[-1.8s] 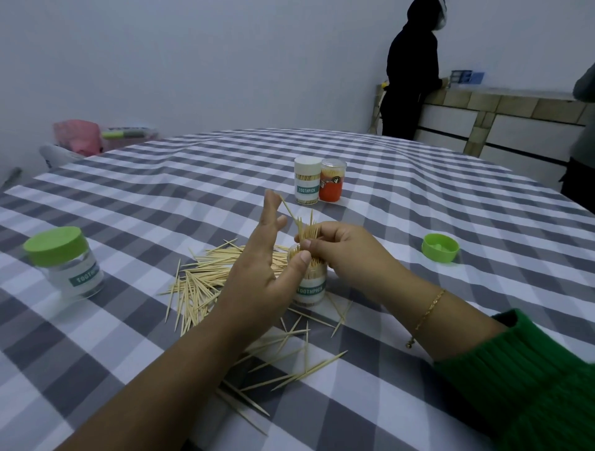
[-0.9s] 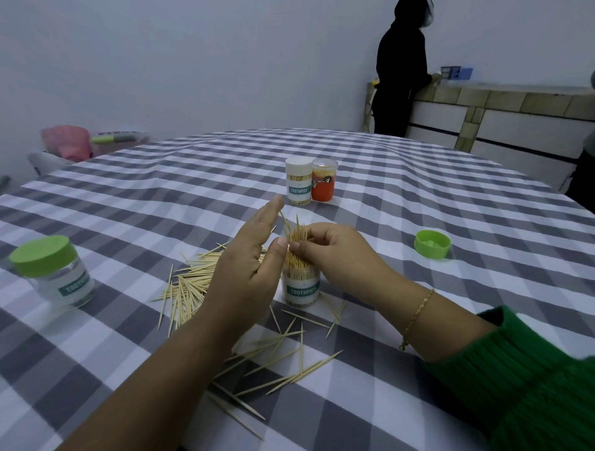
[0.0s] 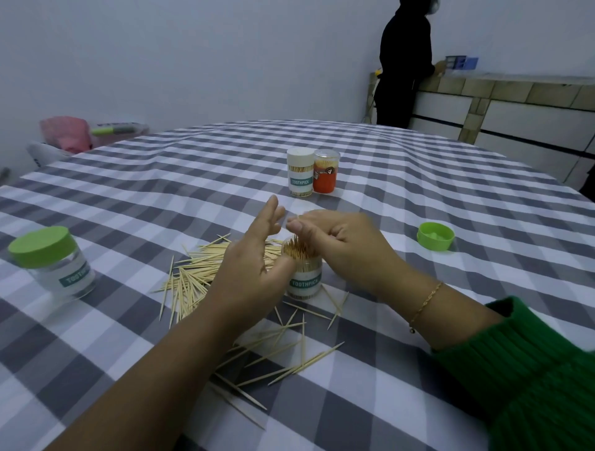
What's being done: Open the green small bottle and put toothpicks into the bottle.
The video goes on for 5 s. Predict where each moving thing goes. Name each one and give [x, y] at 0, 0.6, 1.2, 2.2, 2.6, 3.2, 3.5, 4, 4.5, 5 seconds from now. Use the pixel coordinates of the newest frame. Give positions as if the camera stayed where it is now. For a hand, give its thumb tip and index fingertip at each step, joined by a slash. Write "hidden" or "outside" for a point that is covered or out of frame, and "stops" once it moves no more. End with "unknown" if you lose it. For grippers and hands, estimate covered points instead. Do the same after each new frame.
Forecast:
small clear toothpick bottle: [304, 275] [294, 267] [279, 261] [280, 260] [285, 260] [293, 265] stops
bunch of wooden toothpicks: hidden hidden hidden hidden [309, 234] [324, 180] [319, 179] [297, 231] [291, 248] hidden
left hand: [289, 257]/[280, 189] [310, 258]/[288, 199] [298, 253]/[282, 198] [300, 258]/[266, 190] [305, 259]/[269, 190] [311, 264]/[274, 195] [311, 263]/[274, 194] [312, 263]/[276, 191] [313, 269]/[265, 187] [310, 270]/[265, 194]
right hand: [293, 219]/[280, 216] [315, 202]/[305, 201] [343, 250]/[343, 254] [303, 251]/[300, 245] [321, 239]/[315, 234] [318, 185]/[305, 184] [309, 189]/[295, 188] [289, 234]/[273, 232] [283, 215]/[269, 189] [289, 227]/[271, 211]

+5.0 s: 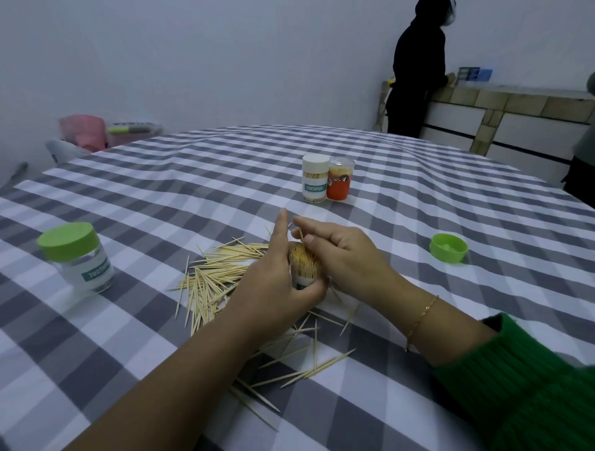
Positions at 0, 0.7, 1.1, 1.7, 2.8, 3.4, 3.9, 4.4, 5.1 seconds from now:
small clear toothpick bottle: [306, 272] [307, 267] [311, 266] [320, 271] [327, 283] [324, 279] [327, 276] stops
green bottle lid: [448, 248] [448, 248] [448, 248] [399, 236] [327, 249] [326, 248] [329, 245] stops
left hand: [325, 276]/[284, 200] [327, 276]/[295, 205] [334, 276]/[336, 229] [326, 284]/[294, 211] [331, 282]/[295, 214] [336, 280]/[297, 214] [336, 281]/[304, 221] [338, 281]/[302, 219] [339, 281]/[302, 217]
right hand: [306, 233]/[289, 216] [324, 219]/[300, 231] [383, 243]/[390, 222] [392, 236]/[387, 212] [294, 265]/[317, 223] [313, 264]/[321, 195] [307, 259]/[319, 199] [303, 254]/[331, 180] [307, 249]/[327, 188]

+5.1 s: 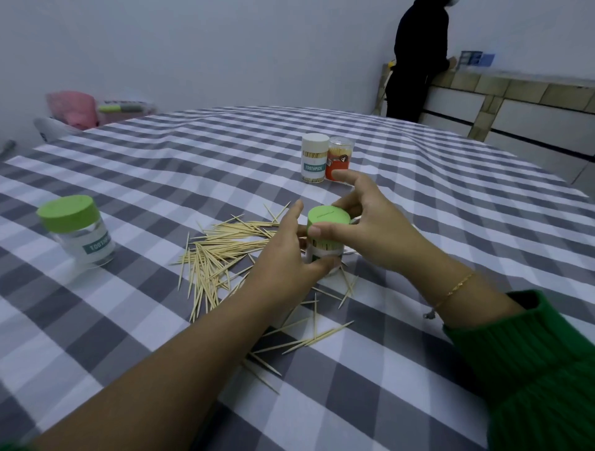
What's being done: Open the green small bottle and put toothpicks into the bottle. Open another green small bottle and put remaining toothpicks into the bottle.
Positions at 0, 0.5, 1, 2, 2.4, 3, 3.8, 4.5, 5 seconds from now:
small clear toothpick bottle: [325, 250] [324, 249] [287, 166] stops
green bottle lid: [328, 218] [327, 219] [284, 138] [291, 142] stops
small clear toothpick bottle: [87, 242] [87, 242] [87, 242] [87, 242] [87, 242] [260, 228] [320, 254] [324, 249] [323, 249]
green bottle lid: [68, 213] [68, 213] [68, 213] [68, 213] [68, 213] [258, 196] [323, 220] [392, 237] [393, 237]
bunch of wooden toothpicks: hidden hidden hidden hidden hidden hidden hidden [285, 236] [286, 219]
left hand: [337, 256]/[302, 194] [338, 252]/[311, 200] [300, 163]/[280, 139] [256, 181]/[235, 132] [108, 216]/outside [285, 228]/[265, 203] [332, 262]/[322, 246] [288, 249]/[284, 192] [283, 240]/[302, 221]
right hand: [307, 224]/[327, 165] [314, 229]/[325, 170] [320, 158]/[327, 146] [259, 193]/[258, 172] [117, 233]/[113, 184] [238, 191]/[268, 169] [293, 236]/[302, 193] [377, 248]/[396, 235] [319, 270]/[332, 196]

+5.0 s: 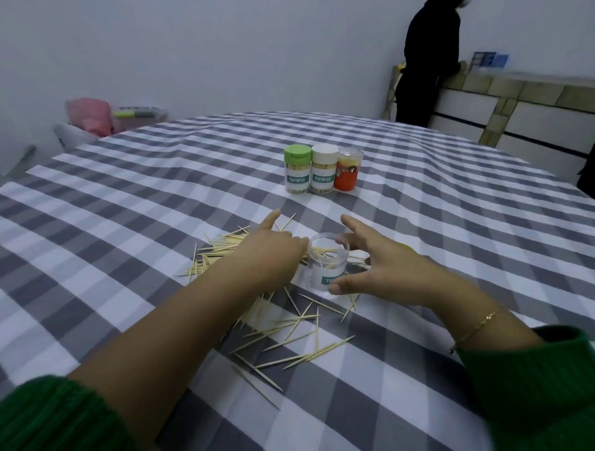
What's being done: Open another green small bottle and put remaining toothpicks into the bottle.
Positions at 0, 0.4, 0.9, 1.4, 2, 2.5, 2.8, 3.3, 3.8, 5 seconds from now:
small clear toothpick bottle: [327, 263] [327, 261] [322, 264] [319, 265] [322, 265] [324, 264] [332, 261] [346, 268] [326, 262] [323, 265]
bunch of wooden toothpicks: [291, 233] [292, 220] [293, 205] [281, 188] [324, 227] [323, 253] [332, 258] [345, 261] [326, 257] [323, 259]
bunch of wooden toothpicks: hidden hidden hidden hidden hidden hidden [294, 253] hidden hidden [300, 197]
left hand: [289, 252]/[308, 232] [293, 257]/[308, 230] [289, 206]/[296, 198] [281, 181]/[287, 169] [333, 227]/[341, 220] [331, 235]/[335, 217] [305, 226]/[321, 214] [310, 258]/[337, 248] [289, 256]/[298, 239] [299, 192]/[304, 176]
right hand: [323, 285]/[337, 210] [311, 284]/[329, 213] [305, 287]/[323, 215] [303, 289]/[321, 218] [306, 286]/[322, 211] [306, 286]/[315, 221] [317, 287]/[325, 225] [331, 290]/[333, 238] [309, 285]/[320, 224] [306, 286]/[318, 223]

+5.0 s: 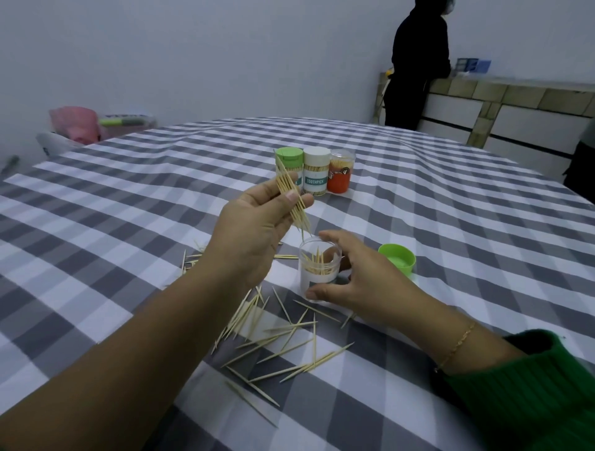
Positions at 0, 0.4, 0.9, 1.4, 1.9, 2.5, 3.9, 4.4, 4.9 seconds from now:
bunch of wooden toothpicks: [293, 198] [297, 200] [307, 221] [310, 247] [318, 259] [322, 262] hidden hidden hidden
bunch of wooden toothpicks: hidden hidden hidden hidden hidden hidden [236, 251] [238, 243] [236, 196]
left hand: [292, 193]/[297, 177] [296, 193]/[302, 176] [304, 211]/[311, 193] [318, 229]/[326, 210] [314, 231]/[329, 219] [323, 248]/[335, 225] [232, 272]/[230, 255] [221, 242]/[227, 241] [241, 192]/[248, 179]
right hand: [301, 291]/[312, 226] [301, 292]/[312, 226] [303, 291]/[313, 225] [302, 290]/[311, 225] [312, 280]/[314, 232] [339, 228]/[334, 243] [302, 288]/[324, 206] [298, 289]/[324, 204] [293, 290]/[320, 205]

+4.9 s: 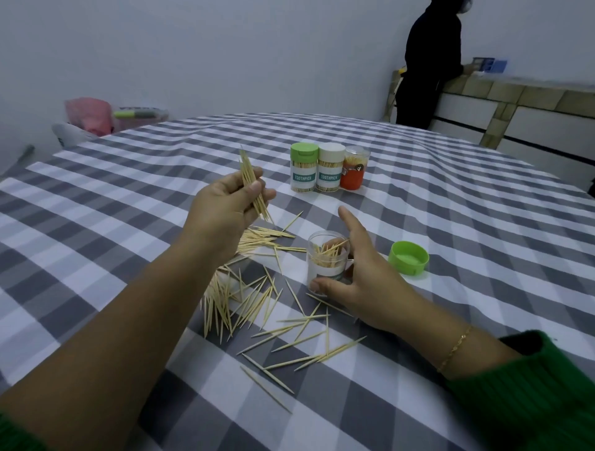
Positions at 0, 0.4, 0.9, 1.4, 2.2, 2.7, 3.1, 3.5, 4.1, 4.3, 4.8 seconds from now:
bunch of wooden toothpicks: [254, 188] [306, 197] [324, 221] [325, 221] [329, 249] [333, 248] hidden hidden hidden hidden hidden
bunch of wooden toothpicks: hidden hidden hidden hidden hidden hidden [217, 301] [217, 301] [260, 298] stops
left hand: [259, 184]/[266, 172] [309, 195]/[318, 179] [334, 219]/[341, 209] [328, 217]/[338, 214] [331, 230]/[343, 222] [326, 231]/[327, 206] [293, 242]/[304, 233] [274, 273]/[240, 272] [282, 270]/[264, 278] [258, 260]/[240, 272] [256, 306]/[276, 274]
right hand: [308, 282]/[337, 199] [306, 283]/[336, 201] [306, 282]/[331, 203] [308, 282]/[338, 201] [313, 281]/[333, 202] [320, 258]/[319, 213] [322, 257]/[316, 229] [309, 261]/[320, 207] stops

